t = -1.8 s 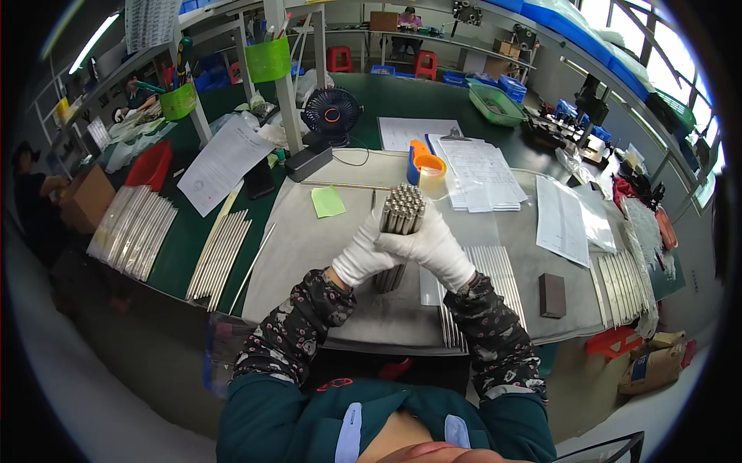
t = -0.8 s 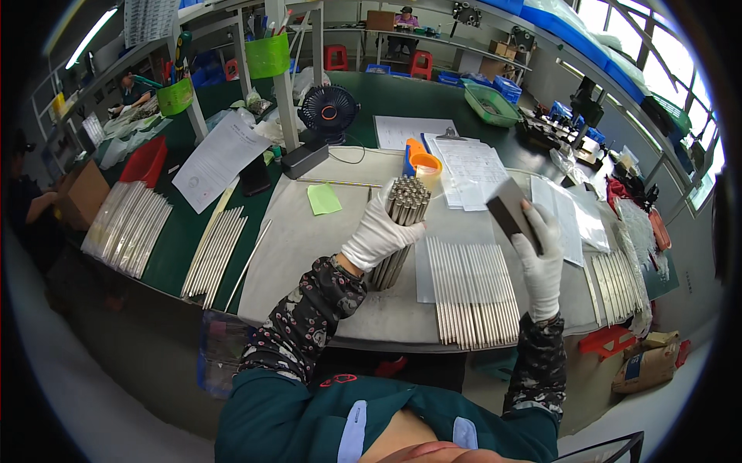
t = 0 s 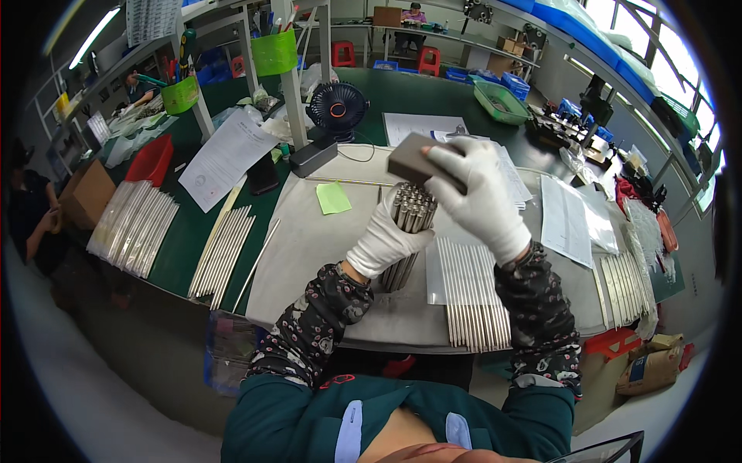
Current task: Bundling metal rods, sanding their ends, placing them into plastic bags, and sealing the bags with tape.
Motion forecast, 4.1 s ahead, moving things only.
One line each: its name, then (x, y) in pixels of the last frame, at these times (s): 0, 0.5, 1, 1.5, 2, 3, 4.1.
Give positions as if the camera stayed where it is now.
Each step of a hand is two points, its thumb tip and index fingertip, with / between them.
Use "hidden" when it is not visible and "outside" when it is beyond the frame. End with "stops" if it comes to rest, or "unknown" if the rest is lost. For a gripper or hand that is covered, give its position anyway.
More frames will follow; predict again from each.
dark brown sanding block: (424, 163) (536, 210) (551, 274) stops
left hand: (433, 235)/(425, 192) (429, 231)/(425, 208) (430, 239)/(428, 205) (438, 220)/(435, 195) (432, 214)/(428, 192) stops
right hand: (432, 192)/(430, 160) (536, 217)/(547, 205) (452, 230)/(463, 182) (428, 203)/(426, 167) (426, 208)/(428, 170) (423, 216)/(429, 178) (432, 213)/(436, 199)

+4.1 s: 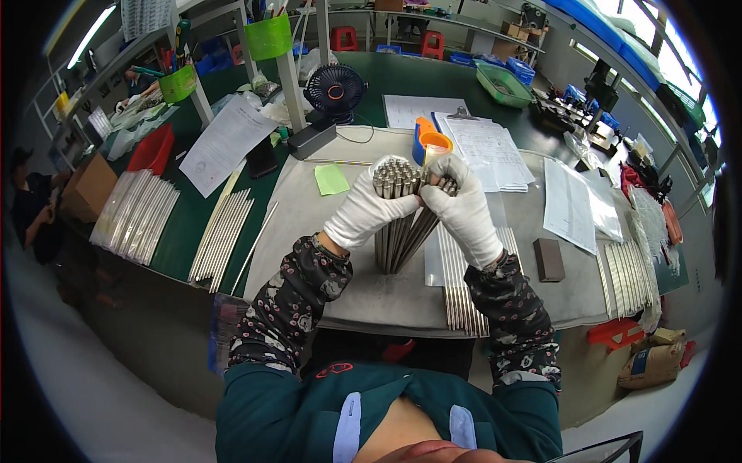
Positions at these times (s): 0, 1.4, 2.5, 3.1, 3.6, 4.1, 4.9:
left hand: (423, 198)/(416, 174) (416, 196)/(414, 177) (420, 193)/(419, 182) (414, 194)/(417, 185) (417, 197)/(417, 187) (416, 206)/(413, 193) (408, 369)/(404, 352)
right hand: (421, 192)/(426, 178) (419, 181)/(420, 164) (414, 180)/(416, 166) (413, 179)/(409, 164) (406, 180)/(401, 167) (400, 184)/(398, 171) (386, 189)/(385, 175)

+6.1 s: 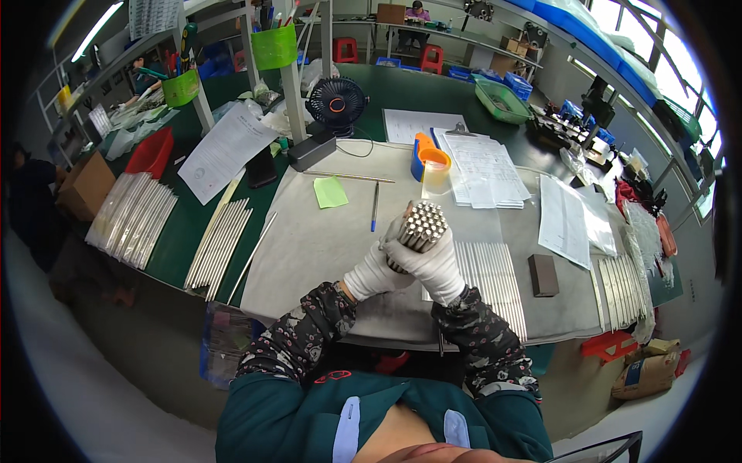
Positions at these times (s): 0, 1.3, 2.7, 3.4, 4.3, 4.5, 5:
bundle of metal rods: (416, 235) (420, 223) (409, 239) (403, 238) (379, 256) (409, 307) (468, 344)
dark brown sanding block: (543, 275) (543, 275) (428, 174) (550, 284) stops
left hand: (419, 266)/(418, 219) (441, 241)/(443, 206) (431, 241)/(429, 206) (423, 243)/(425, 207) (392, 228)/(392, 216) (426, 277)/(422, 267) (426, 291)/(437, 282)
right hand: (382, 248)/(399, 221) (388, 292)/(374, 289) (458, 208)/(460, 172) (543, 296)/(563, 288) (371, 304)/(372, 283) (394, 359)/(387, 339) (448, 393)/(437, 367)

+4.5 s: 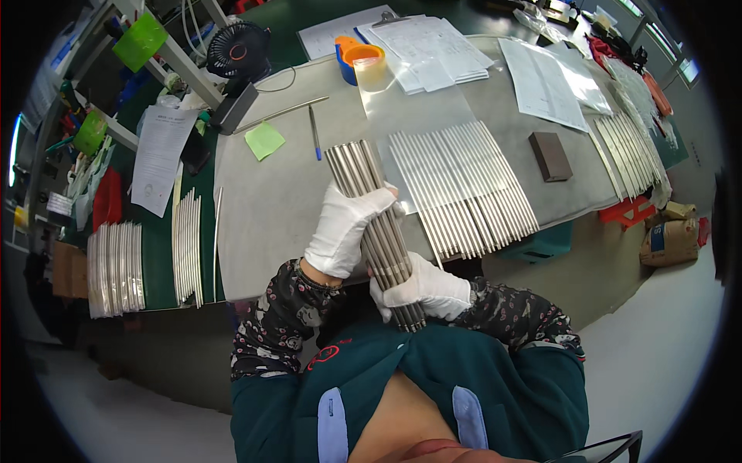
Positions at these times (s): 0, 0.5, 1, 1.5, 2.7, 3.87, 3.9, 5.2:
bundle of metal rods: (380, 235) (482, 256) (469, 260) (433, 268) (408, 273) (353, 221) (352, 219) (318, 187)
clear plastic bag: (427, 130) (427, 131) (435, 138) (381, 147) (324, 172) (344, 235) (342, 236) (342, 223)
left hand: (386, 194)/(382, 181) (404, 204)/(412, 190) (397, 200)/(397, 197) (386, 177)/(372, 181) (340, 211)/(338, 207) (354, 334)/(348, 333) (353, 334)/(347, 333) (425, 244)/(466, 205)
right hand: (383, 302)/(371, 278) (460, 320)/(441, 291) (451, 320)/(430, 293) (430, 327)/(410, 304) (421, 328)/(398, 305) (383, 247)/(365, 242) (373, 244)/(369, 234) (498, 190)/(514, 200)

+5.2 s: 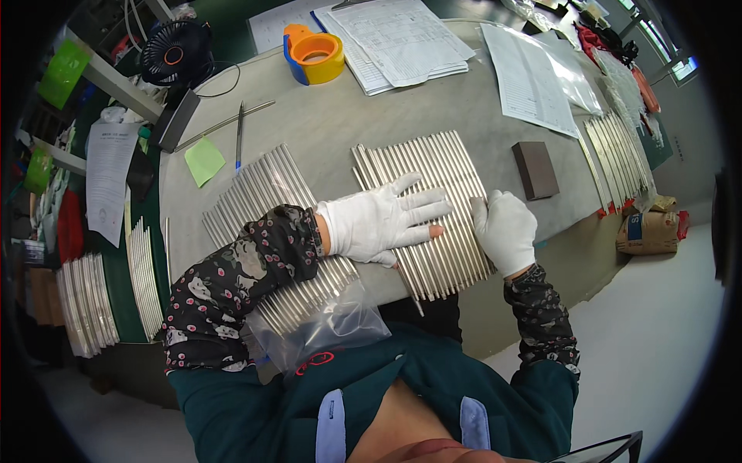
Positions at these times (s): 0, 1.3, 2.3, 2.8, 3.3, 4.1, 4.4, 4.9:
bundle of metal rods: (431, 215) (490, 186) (414, 151) (424, 150) (412, 149) (416, 156) (415, 191) (442, 133)
dark brown sanding block: (536, 170) (536, 170) (526, 158) (539, 62) (472, 51) (532, 189) stops
left hand: (391, 268)/(438, 225) (474, 217)/(485, 159) (450, 142)/(438, 111) (456, 131)/(445, 89) (441, 132)/(426, 88) (404, 211)/(399, 167) (388, 204)/(399, 220) (482, 168)/(484, 132)
right hand: (475, 202)/(492, 212) (545, 181)/(489, 195) (509, 165)/(541, 145) (513, 99)/(525, 47) (483, 90)/(489, 48) (390, 163)/(401, 113) (374, 210)/(387, 175) (401, 212)/(389, 208)

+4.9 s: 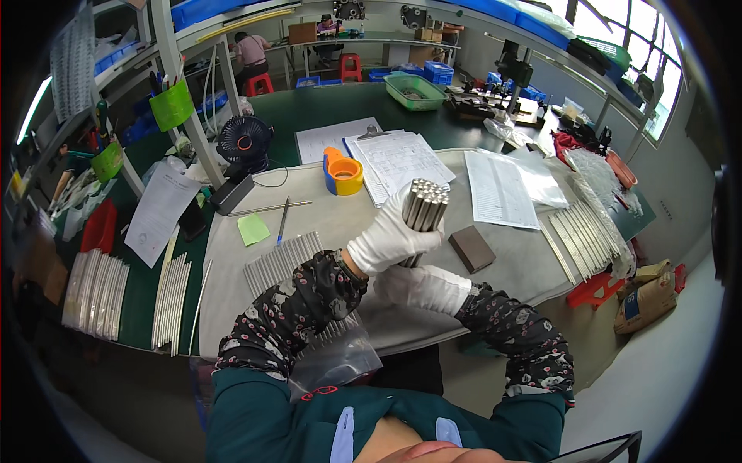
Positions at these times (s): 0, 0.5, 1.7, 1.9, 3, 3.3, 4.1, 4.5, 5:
bundle of metal rods: (417, 226) (405, 233) (393, 228) (396, 218) (399, 230) stops
left hand: (436, 238)/(436, 217) (428, 234)/(425, 209) (415, 223)/(410, 206) (416, 224)/(411, 211) (415, 206)/(410, 188) (418, 208)/(410, 184) (412, 204)/(408, 190) stops
right hand: (391, 287)/(382, 283) (467, 263)/(486, 236) (400, 275)/(411, 233) (373, 272)/(380, 238) (416, 203)/(423, 190) (418, 198)/(424, 186) (415, 197)/(416, 186) stops

